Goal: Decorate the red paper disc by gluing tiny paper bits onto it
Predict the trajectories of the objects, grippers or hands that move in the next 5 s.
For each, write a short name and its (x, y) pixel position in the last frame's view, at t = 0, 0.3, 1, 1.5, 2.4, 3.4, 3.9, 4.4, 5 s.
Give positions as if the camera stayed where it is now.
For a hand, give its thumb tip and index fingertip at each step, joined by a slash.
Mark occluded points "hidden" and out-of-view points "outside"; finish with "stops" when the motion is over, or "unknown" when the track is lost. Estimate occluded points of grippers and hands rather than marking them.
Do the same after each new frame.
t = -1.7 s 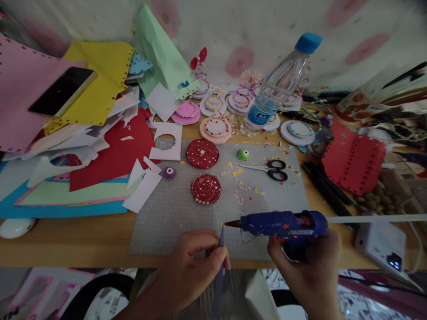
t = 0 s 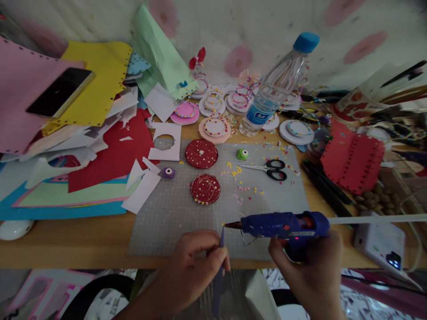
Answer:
blue hot glue gun: (292, 227) (302, 211) (295, 207) stops
purple tweezers: (219, 268) (214, 263) (226, 247) (229, 243) (229, 221) (229, 223) (232, 222) (231, 222) (254, 218)
tiny yellow paper bit: (223, 225) (216, 216) (211, 207) (214, 214) (212, 203) (212, 203) (213, 203) (212, 202) hidden
left hand: (224, 247)/(224, 277) (221, 237)/(220, 266) (221, 227)/(229, 248) (222, 234)/(239, 243) (196, 230)/(209, 214) (203, 230)/(208, 201) (203, 230)/(208, 201) (204, 229)/(209, 200) (208, 231)/(213, 201)
right hand: (271, 233)/(285, 235) (279, 223)/(300, 218) unknown

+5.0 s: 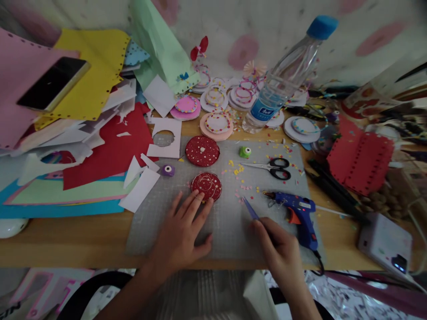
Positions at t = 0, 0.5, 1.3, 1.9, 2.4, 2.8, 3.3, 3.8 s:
purple tweezers: (257, 219) (262, 215) (275, 224) (269, 248) (270, 254) (270, 254) (234, 236) (219, 263)
tiny pink paper bit: hidden (243, 194) (248, 197) (236, 222) (231, 223) (233, 223) (219, 212) (213, 216)
left hand: (208, 231)/(213, 200) (205, 230)/(211, 201) (210, 223)/(220, 215) (232, 222)/(241, 230) (229, 223)/(239, 231) (230, 222)/(242, 226) (235, 224)/(237, 254) (219, 233)/(223, 263)
right hand: (255, 224)/(252, 235) (258, 217)/(256, 213) (271, 226)/(266, 223) (269, 249)/(264, 250) (269, 255)/(263, 253) (267, 254)/(262, 252) (245, 255)/(235, 248) (285, 217)/(307, 222)

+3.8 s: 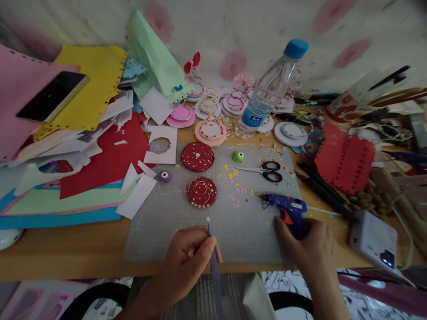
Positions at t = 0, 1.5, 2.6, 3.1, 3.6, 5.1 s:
blue hot glue gun: (290, 206) (296, 230) (297, 210) (300, 208) stops
purple tweezers: (214, 264) (219, 277) (217, 269) (224, 261) (229, 253) (230, 223)
tiny pink paper bit: (208, 219) (222, 232) (216, 225) (217, 214) (217, 220) (212, 204)
left hand: (214, 235)/(218, 264) (222, 250)/(221, 285) (219, 246)/(219, 281) (224, 232)/(229, 259) (223, 238)/(227, 261) (205, 233)/(214, 210)
right hand: (278, 219)/(300, 222) (277, 240)/(284, 234) (279, 226)/(292, 220) (301, 224)/(308, 217) (235, 267)/(239, 293) (226, 224)/(241, 244)

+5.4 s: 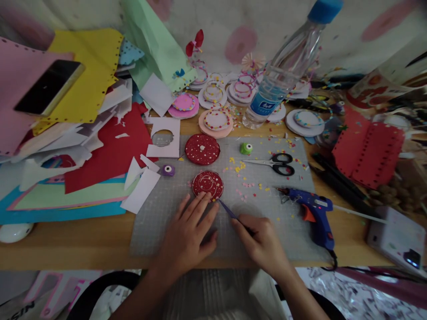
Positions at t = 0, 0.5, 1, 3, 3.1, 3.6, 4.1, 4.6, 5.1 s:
purple tweezers: (238, 220) (241, 218) (238, 219) (266, 183) (269, 184) (279, 212) (281, 195) (262, 188) (277, 220)
tiny yellow paper bit: hidden hidden hidden (244, 173) (246, 172) (244, 191) (229, 213) (220, 227) (223, 222)
right hand: (233, 221)/(249, 240) (236, 218)/(255, 238) (233, 219)/(248, 239) (263, 184)/(263, 191) (265, 184)/(265, 190) (275, 212)/(271, 214) (273, 200)/(271, 202) (261, 189)/(263, 196) (270, 218)/(263, 219)

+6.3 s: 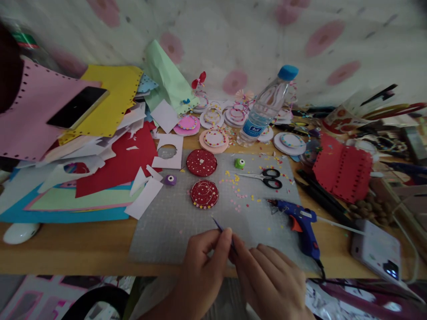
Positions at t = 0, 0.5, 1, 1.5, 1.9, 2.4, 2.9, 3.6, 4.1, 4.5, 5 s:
blue hot glue gun: (301, 217) (301, 215) (305, 224) (292, 229) (292, 230) (293, 231) (294, 232) (292, 215) stops
purple tweezers: (231, 244) (201, 265) (208, 276) (217, 278) (219, 279) (219, 280) (219, 279) (216, 269) (231, 251) (241, 243) (234, 223)
tiny yellow paper bit: (212, 217) (198, 215) (210, 226) (221, 231) (223, 232) (224, 233) (224, 233) (214, 218) (211, 215) (223, 216) (216, 204)
left hand: (232, 231)/(231, 262) (207, 229)/(206, 269) (214, 244)/(211, 287) (224, 253)/(217, 299) (225, 255)/(218, 301) (227, 255)/(219, 300) (227, 255)/(219, 299) (219, 237)/(222, 278) (222, 232)/(239, 255) (234, 234)/(256, 235) (205, 235)/(216, 221)
right hand: (237, 255)/(225, 239) (290, 220)/(305, 228) (287, 236)/(310, 231) (271, 236)/(287, 241) (271, 239)/(288, 246) (273, 240)/(288, 250) (274, 242)/(290, 258) (285, 219)/(302, 222) (239, 251)/(225, 279) (246, 246)/(257, 271) (233, 225)/(241, 245)

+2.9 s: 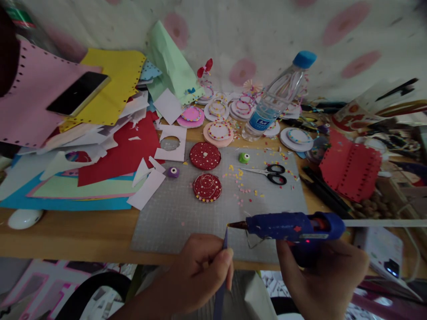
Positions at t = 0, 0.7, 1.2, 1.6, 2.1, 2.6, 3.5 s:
blue hot glue gun: (300, 228) (295, 211) stops
purple tweezers: (222, 271) (219, 261) (234, 244) (245, 237) (236, 217) stops
tiny yellow paper bit: (228, 226) (218, 211) (215, 208) (227, 210) (218, 198) stops
left hand: (230, 248)/(221, 290) (224, 230)/(224, 270) (227, 225)/(243, 249) (238, 227)/(260, 230) (207, 228)/(219, 215) (208, 223)/(219, 204) (214, 223)/(219, 203)
right hand: (278, 237)/(294, 254) (288, 215)/(305, 219) (243, 244)/(227, 271) (249, 240)/(259, 265) (235, 219)/(242, 238) stops

